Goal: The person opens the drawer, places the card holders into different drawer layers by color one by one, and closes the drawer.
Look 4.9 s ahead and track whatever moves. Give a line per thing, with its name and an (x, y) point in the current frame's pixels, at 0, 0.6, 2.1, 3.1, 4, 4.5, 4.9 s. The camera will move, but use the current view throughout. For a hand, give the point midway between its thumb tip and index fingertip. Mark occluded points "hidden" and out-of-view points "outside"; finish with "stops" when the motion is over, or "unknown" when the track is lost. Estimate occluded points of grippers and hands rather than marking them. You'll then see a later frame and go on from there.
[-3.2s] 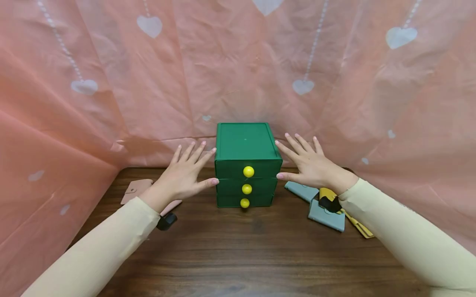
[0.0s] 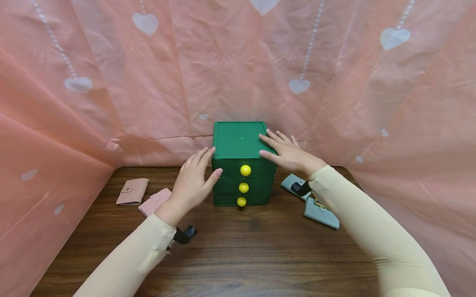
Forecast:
left hand: (223, 158) (228, 163) (244, 171) (251, 171) stops

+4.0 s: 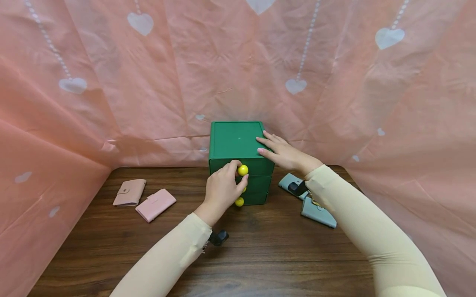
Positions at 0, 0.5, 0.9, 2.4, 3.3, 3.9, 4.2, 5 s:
green drawer with yellow knob: (242, 167) (242, 168) (243, 170) (244, 180) (245, 184) stops
left hand: (248, 171) (248, 171) (248, 174) (251, 186) (252, 193) stops

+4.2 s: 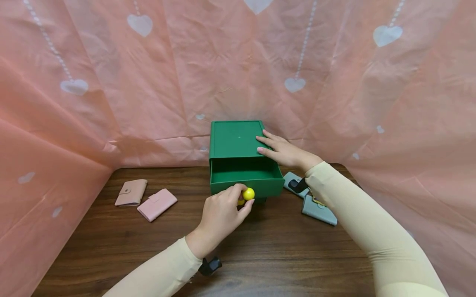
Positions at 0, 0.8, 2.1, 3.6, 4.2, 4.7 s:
left hand: (254, 196) (253, 195) (223, 199) (172, 191) (169, 196) (169, 197)

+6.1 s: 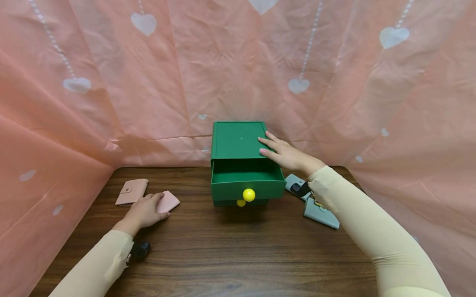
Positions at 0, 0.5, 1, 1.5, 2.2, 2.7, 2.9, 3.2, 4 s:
light pink card holder: (165, 203) (166, 205) (169, 204) (172, 199) (176, 194) (177, 187) (178, 184) (181, 181) (199, 166)
left hand: (171, 203) (173, 205) (175, 203) (179, 199) (183, 193) (185, 186) (186, 184) (188, 180) (208, 165)

